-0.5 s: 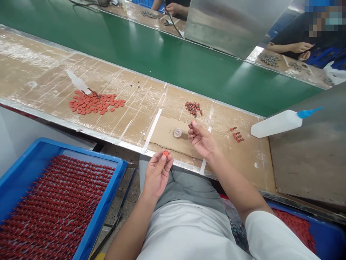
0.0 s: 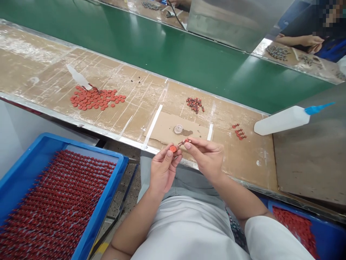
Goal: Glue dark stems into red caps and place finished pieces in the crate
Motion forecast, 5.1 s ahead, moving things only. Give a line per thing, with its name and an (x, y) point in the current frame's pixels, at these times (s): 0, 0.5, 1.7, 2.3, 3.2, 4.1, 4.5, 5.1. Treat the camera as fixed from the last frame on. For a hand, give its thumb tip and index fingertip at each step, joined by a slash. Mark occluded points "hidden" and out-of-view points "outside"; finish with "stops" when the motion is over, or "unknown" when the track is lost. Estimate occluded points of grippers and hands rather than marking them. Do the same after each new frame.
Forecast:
red round cap: (173, 149) (174, 152) (173, 153) (174, 155) (177, 159) (178, 155) (177, 156) (176, 153)
dark stem with red tip: (184, 142) (180, 149) (178, 150) (179, 154) (184, 164) (183, 155) (183, 155) (182, 151)
left hand: (172, 151)/(172, 145) (172, 154)/(173, 148) (171, 155)/(171, 148) (175, 161)/(171, 151) (179, 166)/(175, 163) (180, 162)/(175, 160) (180, 162)/(174, 158) (178, 160)/(172, 156)
right hand: (186, 147)/(189, 140) (183, 157)/(186, 149) (180, 157)/(183, 150) (181, 159)/(183, 154) (187, 170)/(189, 166) (185, 161)/(185, 155) (185, 160)/(186, 155) (182, 157)/(183, 150)

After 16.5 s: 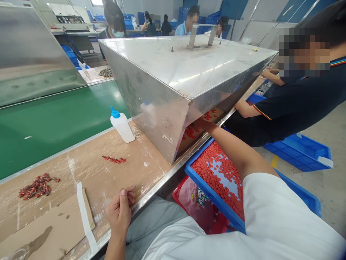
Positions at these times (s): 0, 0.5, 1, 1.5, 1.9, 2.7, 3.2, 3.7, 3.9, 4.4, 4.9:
red round cap: hidden hidden hidden hidden (138, 205) outside outside outside outside outside outside
left hand: (125, 192)/(133, 189) (125, 192)/(134, 190) (126, 193)/(135, 190) (125, 194)/(135, 191) (124, 202)/(139, 194) outside outside outside outside outside outside

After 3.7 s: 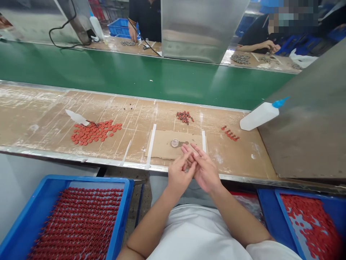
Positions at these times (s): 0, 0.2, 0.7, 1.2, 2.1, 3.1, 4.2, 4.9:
red round cap: (186, 157) (186, 156) (187, 156) (193, 159) (186, 159) (170, 159) (164, 153) (165, 151)
dark stem with red tip: hidden hidden hidden hidden (194, 121) (195, 123) (188, 133) (176, 139)
left hand: (194, 163)/(190, 154) (193, 164)/(192, 156) (186, 157)/(189, 162) (190, 160)/(190, 166) (184, 161)/(187, 157) (168, 161)/(167, 156) (163, 156)/(162, 151) (165, 153)/(164, 149)
right hand: (194, 153)/(193, 144) (192, 154)/(188, 146) (192, 159)/(187, 154) (195, 161)/(187, 156) (198, 124)/(198, 121) (197, 123)/(195, 123) (189, 135)/(188, 133) (178, 140)/(177, 138)

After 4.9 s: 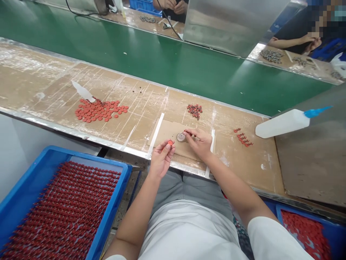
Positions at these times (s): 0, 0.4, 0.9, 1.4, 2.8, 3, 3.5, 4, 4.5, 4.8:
red round cap: (170, 143) (170, 143) (169, 143) (169, 143) (178, 150) (178, 150) (177, 151) (179, 152) (184, 153) (187, 154)
dark stem with red tip: (184, 133) (184, 134) (183, 134) (187, 130) (184, 149) (184, 150) (183, 150) (184, 152) (188, 154) (192, 154)
left hand: (170, 146)/(169, 141) (169, 146)/(169, 141) (168, 146)/(168, 141) (168, 146)/(168, 141) (177, 152)/(177, 148) (177, 152)/(177, 149) (177, 153)/(177, 150) (179, 156)/(178, 150) (184, 156)/(183, 152) (187, 156)/(185, 156)
right hand: (186, 134)/(185, 131) (184, 136)/(184, 133) (184, 136)/(182, 134) (189, 132)/(190, 126) (185, 155)/(186, 150) (185, 156)/(187, 150) (184, 157)/(186, 150) (185, 158)/(186, 152) (189, 159)/(190, 154) (193, 159)/(194, 153)

